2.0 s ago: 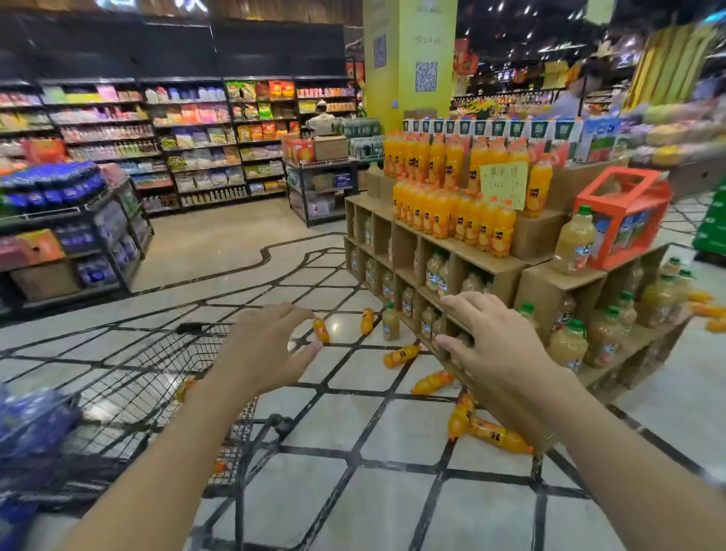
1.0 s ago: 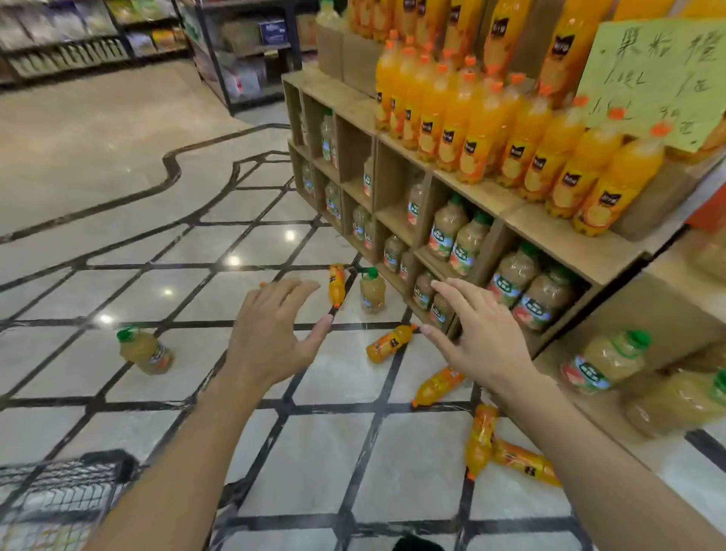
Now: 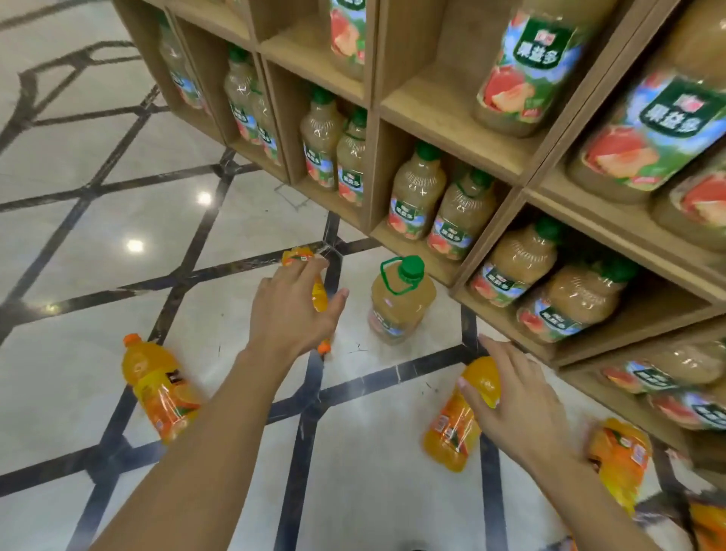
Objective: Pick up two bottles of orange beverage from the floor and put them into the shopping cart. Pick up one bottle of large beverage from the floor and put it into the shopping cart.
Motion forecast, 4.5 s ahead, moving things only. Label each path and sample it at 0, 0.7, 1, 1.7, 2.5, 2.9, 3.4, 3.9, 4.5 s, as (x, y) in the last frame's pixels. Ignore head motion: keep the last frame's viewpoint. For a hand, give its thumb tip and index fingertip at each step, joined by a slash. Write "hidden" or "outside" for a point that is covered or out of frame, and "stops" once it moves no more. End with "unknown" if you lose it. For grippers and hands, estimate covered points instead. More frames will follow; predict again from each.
orange drink bottle: (313, 295) (309, 297) (311, 319) hidden hidden hidden hidden hidden hidden
orange drink bottle: (463, 415) (468, 404) (448, 397) hidden hidden hidden hidden hidden hidden
left hand: (344, 289)/(324, 264) (336, 298)/(309, 269) (329, 321)/(302, 283) unknown
right hand: (463, 372)/(481, 336) (434, 399)/(479, 367) (423, 392)/(459, 346) unknown

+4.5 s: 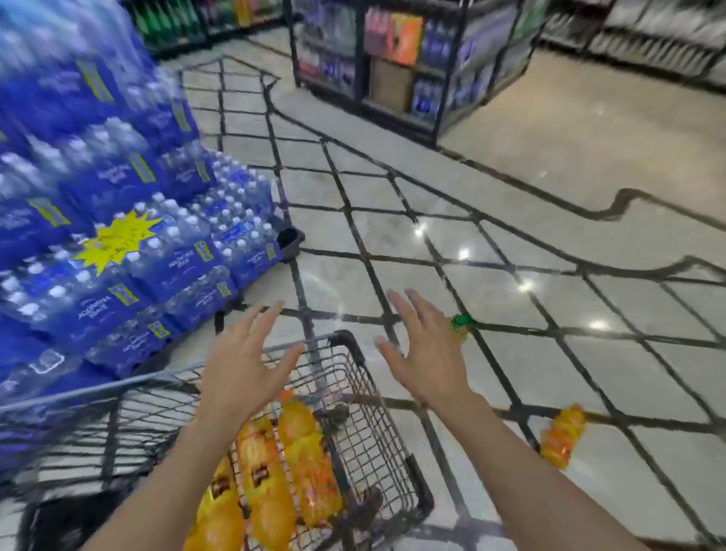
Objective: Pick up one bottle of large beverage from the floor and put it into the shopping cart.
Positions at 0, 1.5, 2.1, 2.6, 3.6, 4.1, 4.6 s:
large juice jug with green cap: (458, 328) (458, 328) (451, 333) (472, 315) (271, 374) (296, 429) (315, 410)
left hand: (299, 345)/(278, 307) (467, 351)/(451, 325) (458, 350)/(443, 319) (484, 334)/(457, 301) (327, 405)/(198, 368) (334, 457)/(262, 423) (328, 432)/(285, 394)
right hand: (378, 336)/(392, 293) (490, 334)/(498, 309) (453, 315)/(456, 318) (477, 289)/(480, 292) (206, 329)/(217, 312) (253, 410)/(264, 402) (289, 395)/(299, 384)

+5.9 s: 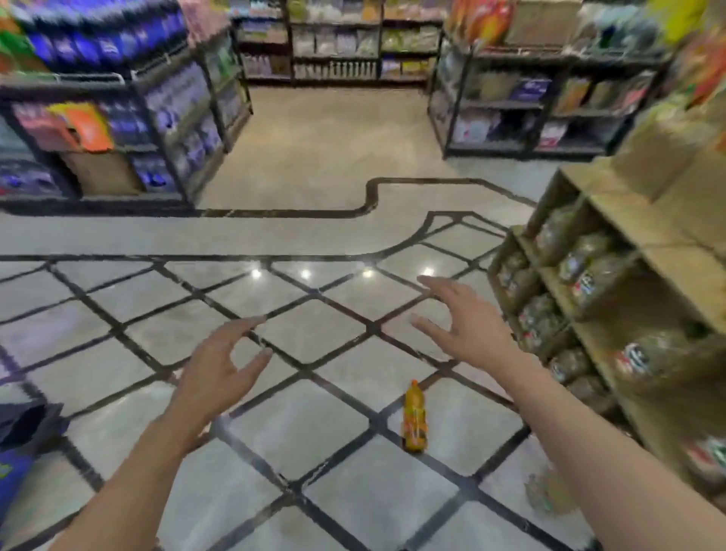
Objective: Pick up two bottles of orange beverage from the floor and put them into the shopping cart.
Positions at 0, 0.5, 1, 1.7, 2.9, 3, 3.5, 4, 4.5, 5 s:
orange drink bottle: (415, 417) (415, 417) (415, 417) (461, 444) outside outside outside outside hidden hidden
left hand: (270, 352)/(269, 320) (477, 318)/(478, 304) (461, 396)/(453, 379) (461, 455)/(470, 433) outside outside outside outside unknown
right hand: (413, 316)/(419, 275) (592, 360)/(612, 344) (581, 477)/(608, 475) (590, 541)/(619, 544) outside outside outside unknown

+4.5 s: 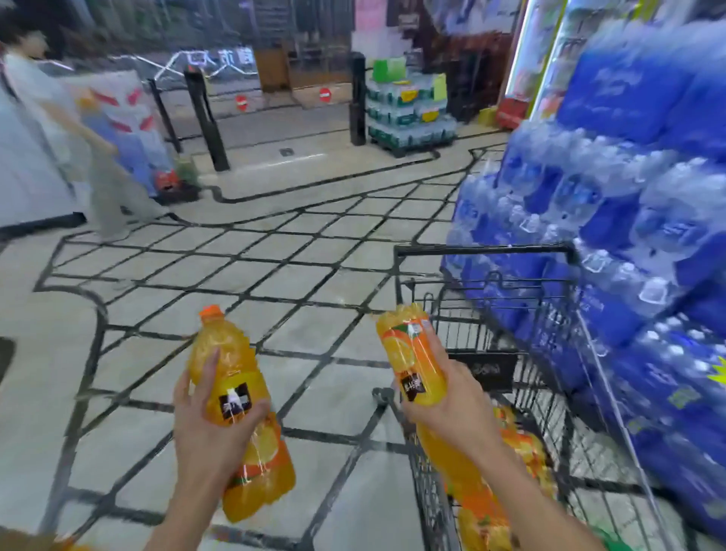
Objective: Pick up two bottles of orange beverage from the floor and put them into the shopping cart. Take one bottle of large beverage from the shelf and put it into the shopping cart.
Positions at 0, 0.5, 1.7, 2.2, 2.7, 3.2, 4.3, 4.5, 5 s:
orange drink bottle: (239, 415) (485, 310) (520, 410) (532, 421) stops
orange drink bottle: (431, 403) (550, 376) (560, 480) (568, 485) stops
left hand: (272, 403)/(218, 344) (503, 328)/(505, 270) (529, 420)/(542, 409) outside unknown
right hand: (402, 407)/(432, 322) (520, 371)/(583, 326) (561, 455)/(608, 474) outside unknown

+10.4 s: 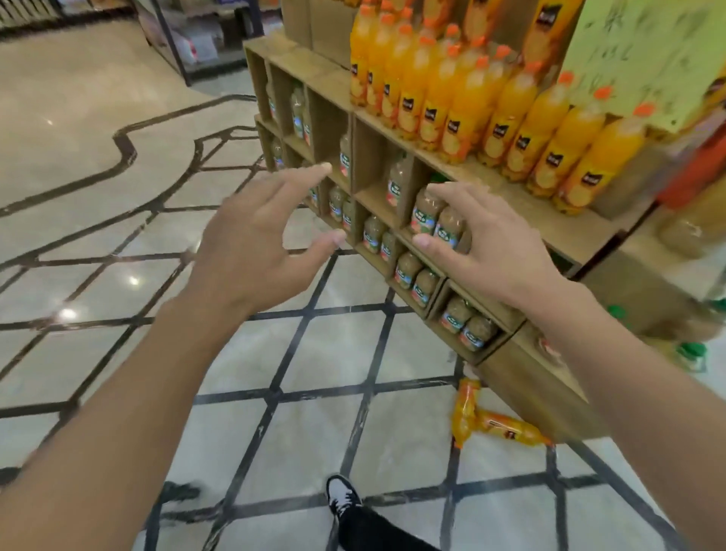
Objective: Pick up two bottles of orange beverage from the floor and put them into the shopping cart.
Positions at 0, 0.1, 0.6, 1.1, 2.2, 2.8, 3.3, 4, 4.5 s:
orange drink bottle: (464, 411) (464, 411) (464, 411) (464, 411) (469, 410) (439, 391) hidden outside outside
orange drink bottle: (510, 428) (510, 428) (510, 428) (510, 428) (528, 423) (567, 361) outside outside outside
left hand: (335, 231)/(322, 168) (385, 263)/(372, 202) (567, 381)/(549, 338) (516, 410)/(508, 385) (480, 415)/(475, 386) (477, 402)/(461, 342) unknown
right hand: (421, 232)/(433, 185) (467, 275)/(480, 227) (598, 403)/(608, 369) (533, 424)/(543, 404) (519, 434)/(528, 403) (533, 387)/(531, 296) outside outside outside

